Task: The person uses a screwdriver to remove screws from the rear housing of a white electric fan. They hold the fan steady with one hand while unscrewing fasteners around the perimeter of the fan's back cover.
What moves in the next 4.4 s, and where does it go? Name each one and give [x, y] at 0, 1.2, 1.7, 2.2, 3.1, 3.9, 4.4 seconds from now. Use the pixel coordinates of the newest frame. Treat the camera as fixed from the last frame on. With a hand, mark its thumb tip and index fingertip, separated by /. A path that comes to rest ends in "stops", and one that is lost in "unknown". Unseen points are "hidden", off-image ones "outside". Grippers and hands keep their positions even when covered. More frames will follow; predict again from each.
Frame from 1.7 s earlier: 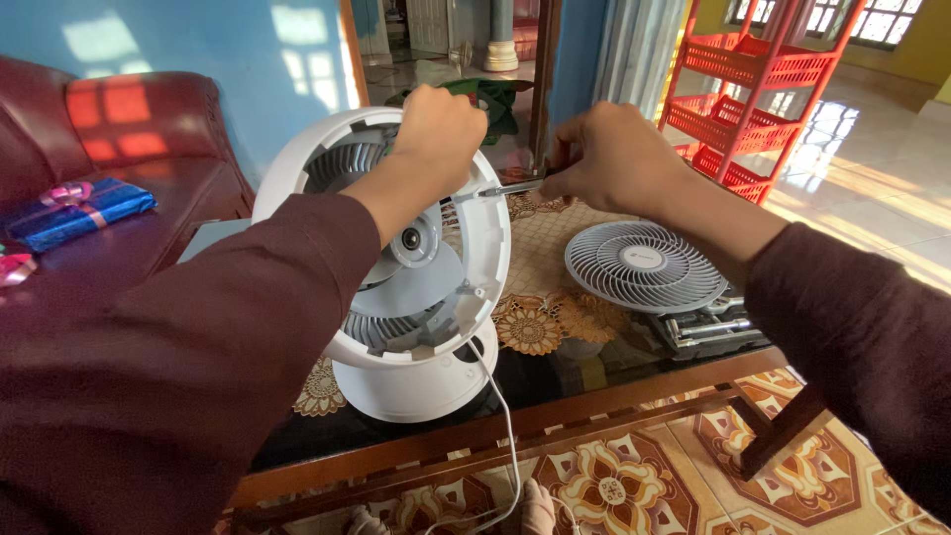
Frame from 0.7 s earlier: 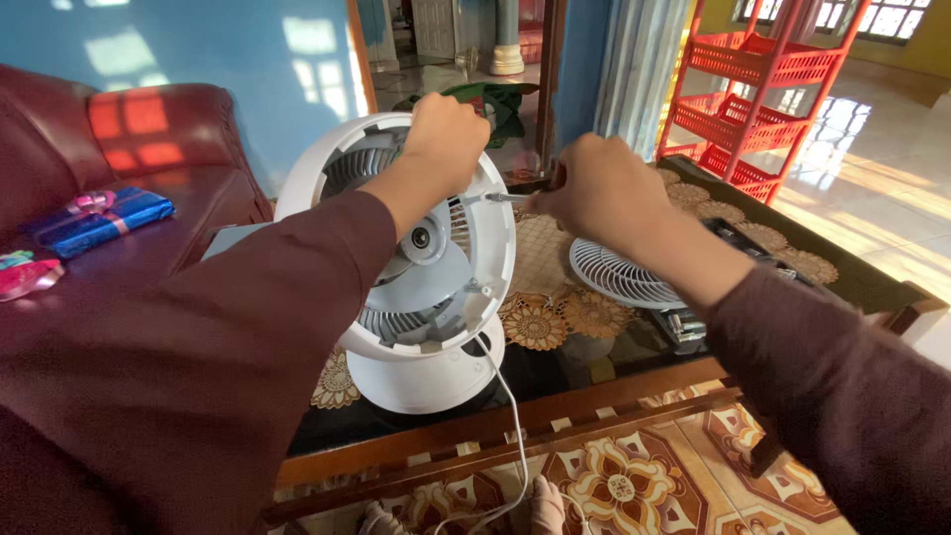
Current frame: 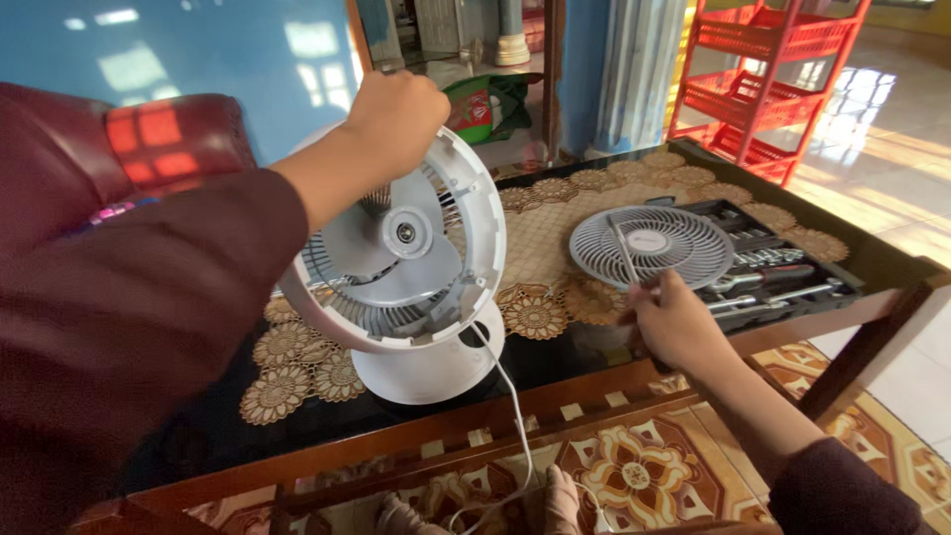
black-handled screwdriver: [635, 279] [569, 273] [580, 253] [519, 247] [568, 200] [474, 151] [445, 107]
left hand: [405, 136]/[415, 129] [314, 160]/[302, 130] [331, 169]/[302, 143] [293, 179]/[290, 208] [306, 147]/[292, 165] [382, 100]/[363, 125] [374, 88]/[343, 97]
right hand: [631, 288]/[638, 293] [550, 286]/[574, 291] [568, 254]/[556, 258] [511, 239]/[484, 249] [541, 198]/[542, 206] [440, 168]/[437, 168] [409, 116]/[417, 119]

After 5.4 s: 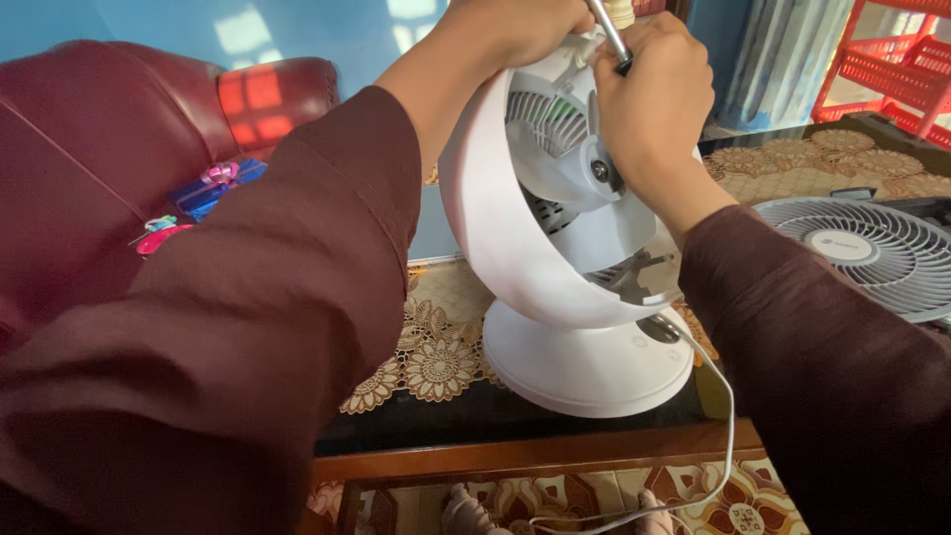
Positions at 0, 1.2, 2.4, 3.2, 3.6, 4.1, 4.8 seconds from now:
black-handled screwdriver: [623, 59] [628, 70] [671, 84] [737, 42] [721, 24] [722, 16] [723, 27]
left hand: [585, 24]/[575, 23] [593, 30]/[572, 21] [586, 26]/[538, 33] [596, 36]/[537, 48] [600, 44]/[544, 49] stops
right hand: [604, 58]/[616, 50] [591, 73]/[602, 60] [629, 104]/[661, 105] [761, 59]/[762, 16] [744, 44]/outside [745, 33]/outside [740, 41]/outside

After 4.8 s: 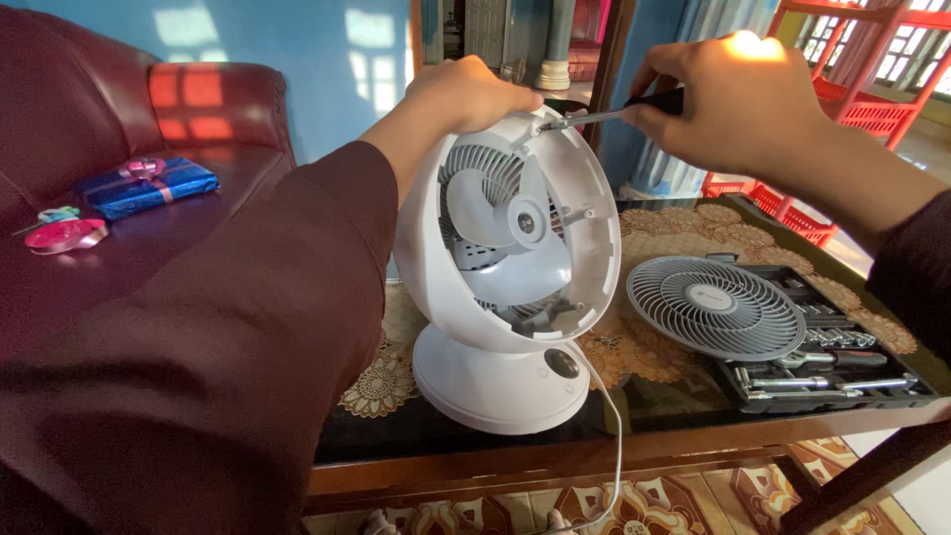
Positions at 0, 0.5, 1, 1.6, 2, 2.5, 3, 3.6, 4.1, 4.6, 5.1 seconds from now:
right hand: [636, 124]/[651, 96] [641, 126]/[643, 93] [639, 115]/[644, 89] [643, 116]/[655, 80] [632, 96]/[664, 81] [641, 111]/[657, 76] [639, 104]/[660, 86] [632, 112]/[645, 93] [630, 104]/[650, 141] [642, 124]/[656, 92] [644, 131]/[657, 135]

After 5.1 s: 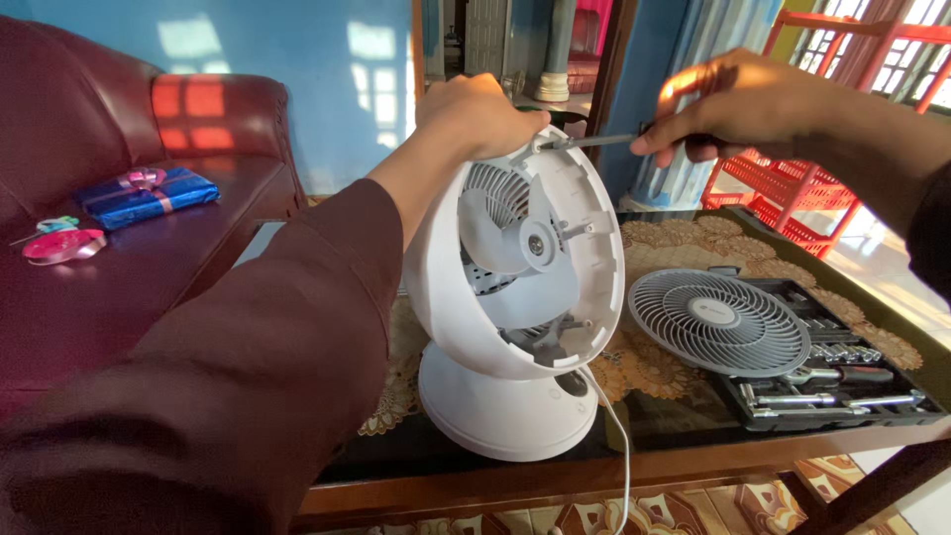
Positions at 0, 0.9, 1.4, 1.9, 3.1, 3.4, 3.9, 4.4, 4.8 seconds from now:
black-handled screwdriver: [633, 137] [628, 130] [636, 130] [641, 143] [637, 101] [630, 114] [624, 125] [626, 127] [628, 133]
left hand: [547, 118]/[493, 109] [546, 111]/[498, 112] [547, 115]/[495, 112] [544, 116]/[491, 111] [547, 118]/[498, 109] [543, 115]/[492, 124] [544, 125]/[484, 138] [543, 123]/[484, 127] [541, 124]/[487, 134]
right hand: [652, 147]/[665, 151] [655, 145]/[658, 106] [649, 149]/[672, 138] [645, 121]/[664, 149] [652, 119]/[678, 78] [638, 132]/[657, 87] [630, 138]/[648, 102] [637, 141]/[639, 94] [637, 139]/[650, 111]

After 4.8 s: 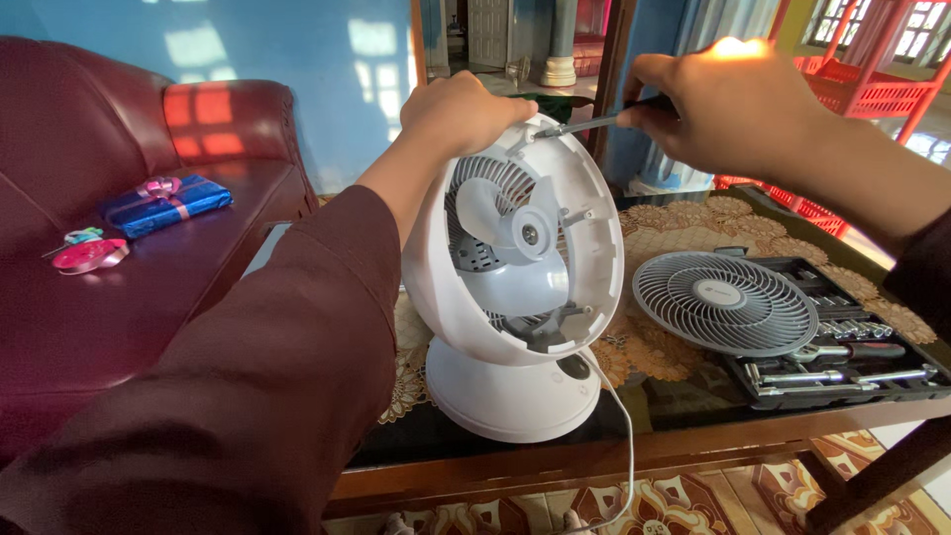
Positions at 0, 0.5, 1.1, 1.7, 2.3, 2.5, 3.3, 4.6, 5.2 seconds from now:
right hand: [626, 122]/[640, 93] [629, 131]/[647, 105] [643, 131]/[648, 102] [651, 118]/[644, 98] [614, 91]/[640, 91] [617, 120]/[628, 79] [605, 115]/[648, 133] [615, 144]/[651, 133] [617, 114]/[655, 144]

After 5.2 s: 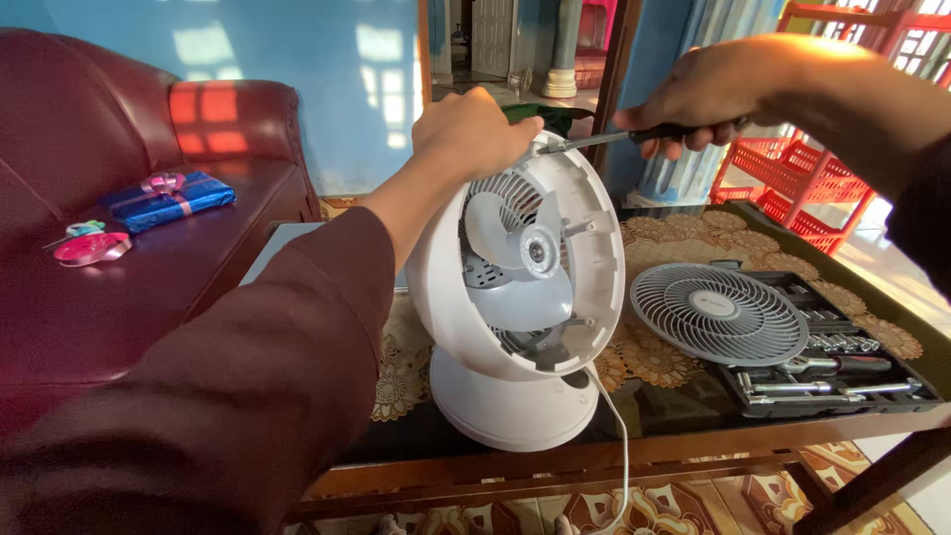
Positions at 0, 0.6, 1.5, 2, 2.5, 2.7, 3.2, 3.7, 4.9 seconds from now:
left hand: [538, 125]/[487, 137] [533, 127]/[489, 149] [539, 129]/[492, 136] [534, 128]/[490, 147] [534, 131]/[495, 149] [534, 132]/[492, 146] [536, 127]/[492, 137] [535, 129]/[487, 136] [529, 128]/[496, 155]
right hand: [622, 126]/[658, 157] [633, 143]/[627, 102] [612, 144]/[646, 159] [634, 147]/[622, 107] [617, 119]/[636, 139] [621, 119]/[641, 153] [649, 150]/[619, 111] [613, 137]/[621, 121] [633, 148]/[608, 123]

